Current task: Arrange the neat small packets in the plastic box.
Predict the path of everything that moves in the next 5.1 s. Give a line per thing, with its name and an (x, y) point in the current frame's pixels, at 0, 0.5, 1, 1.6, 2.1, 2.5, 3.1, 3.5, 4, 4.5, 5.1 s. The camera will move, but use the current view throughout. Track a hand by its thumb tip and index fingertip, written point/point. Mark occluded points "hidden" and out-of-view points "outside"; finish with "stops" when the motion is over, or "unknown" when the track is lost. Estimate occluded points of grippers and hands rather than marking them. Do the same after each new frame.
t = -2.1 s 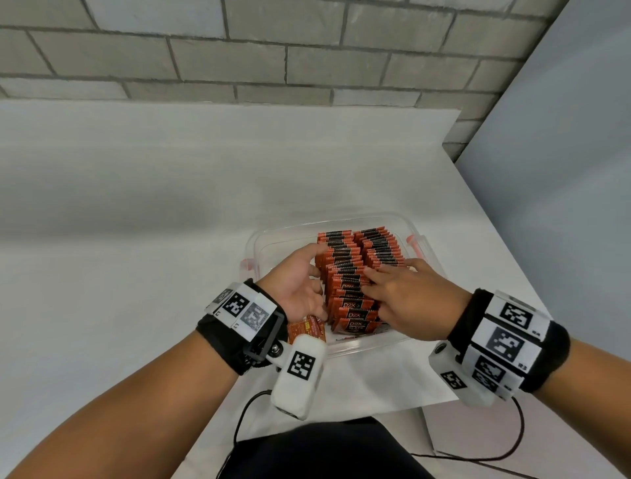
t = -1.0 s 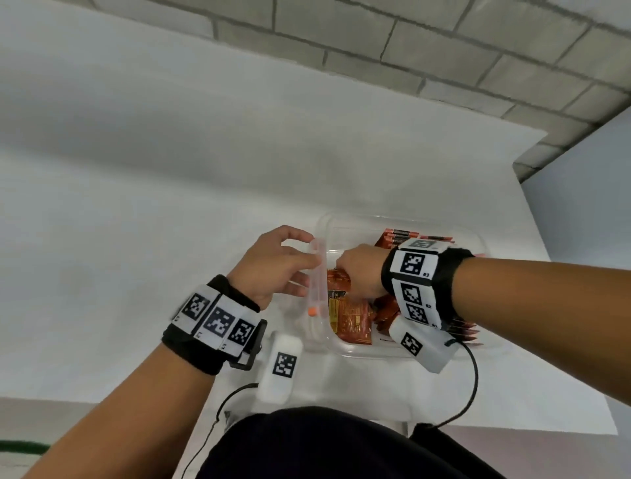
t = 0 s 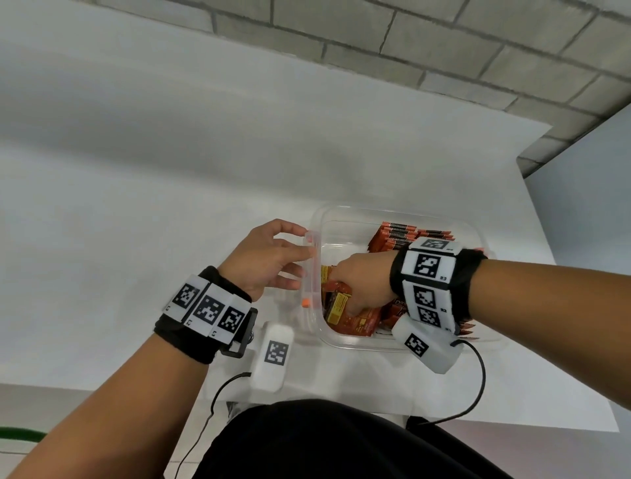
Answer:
bunch of orange coffee packets: (350, 310) (365, 221) (383, 230) (418, 247) (438, 238) (446, 225) (460, 227) (438, 235) (457, 253) (445, 254) (397, 215)
left hand: (317, 244)/(309, 231) (373, 214)/(381, 207) (378, 221)/(394, 215) (389, 232)/(387, 232) (394, 226)/(403, 231) (410, 211)/(427, 210) (412, 218)/(421, 204) (427, 229)/(441, 227) (445, 241)/(456, 239) (431, 224)/(439, 237) (404, 224)/(417, 214)
right hand: (342, 312)/(333, 293) (344, 212)/(332, 198) (373, 235)/(372, 189) (426, 250)/(418, 233) (443, 239)/(437, 223) (439, 233)/(431, 214) (443, 222)/(436, 206) (413, 233)/(410, 201) (395, 278)/(422, 189) (436, 246)/(444, 209) (424, 260)/(437, 237)

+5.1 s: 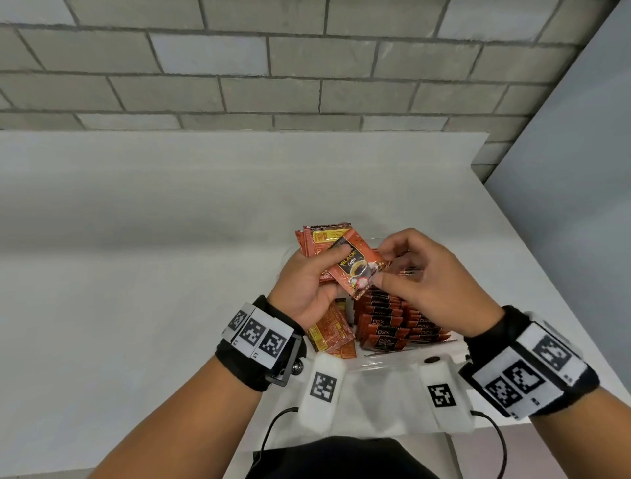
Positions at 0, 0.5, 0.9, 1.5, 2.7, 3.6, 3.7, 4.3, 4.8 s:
bunch of orange coffee packets: (322, 245) (322, 241) (330, 253) (317, 263) (322, 268) (326, 272) (334, 274) (320, 254) (324, 269)
red and black coffee packet: (357, 264) (361, 258) (368, 260) (388, 331) (383, 347) (383, 345) hidden hidden hidden
red and black coffee packet: hidden hidden hidden hidden hidden hidden hidden (348, 274) (390, 305)
left hand: (350, 250)/(359, 239) (353, 246)/(360, 235) (363, 267)/(364, 242) (337, 254)/(340, 252) (339, 259)/(343, 258) (339, 264)/(343, 263) (349, 268)/(354, 263) (350, 263)/(356, 250) (346, 261)/(350, 258)
right hand: (369, 277)/(375, 255) (374, 268)/(378, 263) (383, 263)/(384, 247) (391, 322)/(383, 320) (390, 336)/(389, 341) (386, 331)/(390, 327) (379, 295)/(377, 283) (362, 306)/(364, 293) (399, 290)/(383, 281)

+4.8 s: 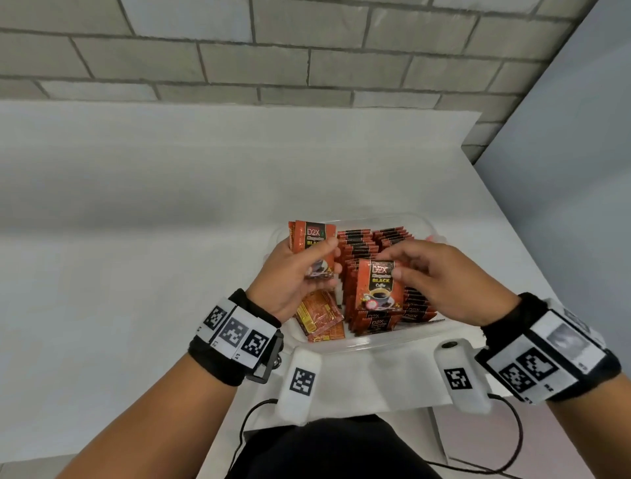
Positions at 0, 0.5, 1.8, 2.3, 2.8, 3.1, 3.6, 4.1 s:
bunch of orange coffee packets: (313, 249) (311, 254) (317, 255) (335, 251) (309, 239) (308, 245) (313, 249) (317, 250)
red and black coffee packet: (380, 285) (375, 323) (371, 325) hidden hidden hidden hidden hidden
red and black coffee packet: hidden hidden hidden (363, 271) (388, 311) (378, 322) (371, 328) (371, 327)
left hand: (336, 241)/(340, 238) (332, 245)/(335, 242) (327, 245)/(337, 249) (369, 262)/(373, 257) (317, 216)/(326, 226) (320, 226)/(327, 233) (325, 234)/(331, 238) (329, 235)/(335, 239)
right hand: (390, 270)/(373, 261) (384, 311)/(371, 315) (383, 322)/(383, 318) (366, 255)/(364, 233) (389, 298)/(381, 301) (377, 315)/(366, 316) (376, 321)/(372, 322) (378, 323)/(381, 323)

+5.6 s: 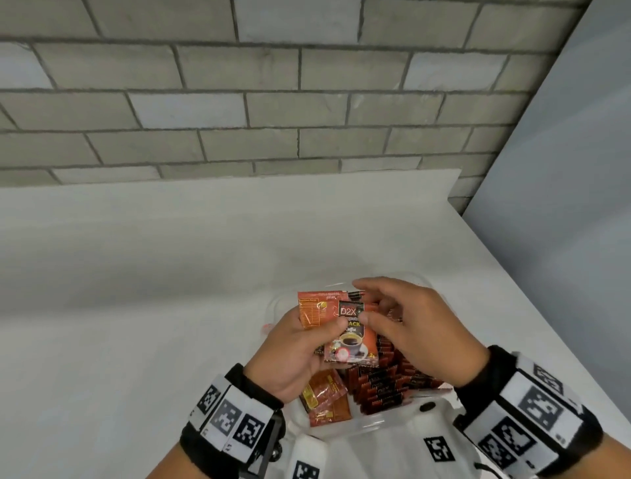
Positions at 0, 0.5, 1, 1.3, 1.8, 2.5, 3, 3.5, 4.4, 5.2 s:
bunch of orange coffee packets: (317, 313) (312, 328) (313, 333) (313, 333) (319, 334) hidden hidden hidden hidden hidden
red and black coffee packet: (351, 332) (436, 375) (428, 387) (426, 388) (423, 387) hidden hidden hidden hidden hidden
red and black coffee packet: hidden hidden hidden hidden hidden (342, 329) (376, 326) (386, 393) (382, 402) hidden
left hand: (347, 322)/(354, 307) (329, 312)/(340, 312) (330, 318)/(339, 319) (331, 319)/(340, 319) (328, 323)/(337, 317) (328, 313)/(338, 302) (361, 323)/(360, 324) (356, 320)/(361, 331) (358, 325)/(363, 330) (359, 329)/(365, 334)
right hand: (356, 314)/(346, 285) (442, 361)/(435, 368) (426, 365)/(415, 370) (431, 365)/(423, 373) (420, 375)/(425, 368) (375, 338)/(362, 329) (387, 316)/(383, 311) (384, 381)/(379, 388) (387, 392)/(382, 397) (389, 356)/(380, 356)

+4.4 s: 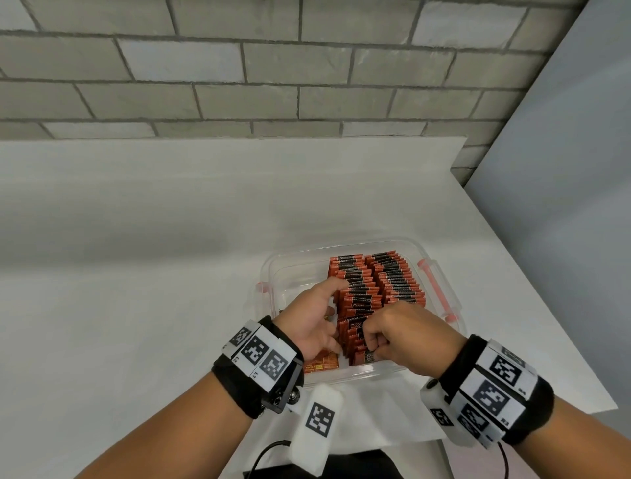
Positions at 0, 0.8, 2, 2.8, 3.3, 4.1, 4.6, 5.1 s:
bunch of orange coffee packets: (321, 361) (321, 361) (321, 361) (321, 361) (321, 361) (321, 361) (321, 361) (274, 352)
left hand: (350, 285)/(355, 291) (350, 288)/(357, 294) (354, 277)/(355, 300) (341, 259)/(357, 285) (334, 246)/(340, 271) (334, 242)/(348, 267) (242, 242)/(248, 247) (267, 290)/(261, 273)
right hand: (374, 347)/(369, 351) (378, 314)/(370, 314) (376, 312)/(373, 307) (369, 298)/(372, 305) (365, 287)/(366, 292) (358, 278)/(358, 277) (303, 300)/(303, 288) (303, 341)/(300, 322)

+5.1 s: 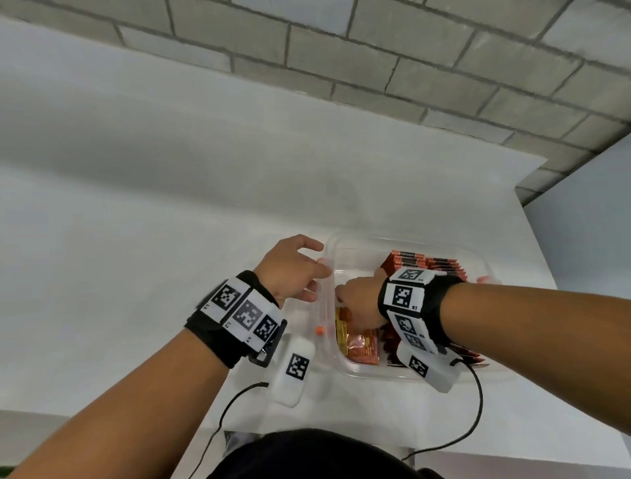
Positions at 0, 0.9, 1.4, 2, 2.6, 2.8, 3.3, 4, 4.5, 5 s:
bunch of orange coffee packets: (357, 339) (364, 344) (409, 294) (576, 308) (584, 314) (568, 305) (541, 274) (585, 277) outside (623, 298)
left hand: (331, 268)/(324, 248) (331, 268)/(324, 250) (326, 206)/(322, 202) (433, 269)/(441, 251) (440, 275)/(439, 253) (418, 275)/(438, 254) (412, 257)/(422, 230) (454, 245)/(447, 238) (455, 260)/(479, 268) (470, 278)/(474, 265)
right hand: (349, 326)/(346, 306) (356, 340)/(345, 314) (376, 281)/(372, 275) (435, 269)/(442, 233) (458, 271)/(455, 247) (463, 270)/(459, 253) (469, 259)/(455, 248) (455, 254)/(443, 232) (429, 315)/(460, 208) (470, 263)/(472, 221)

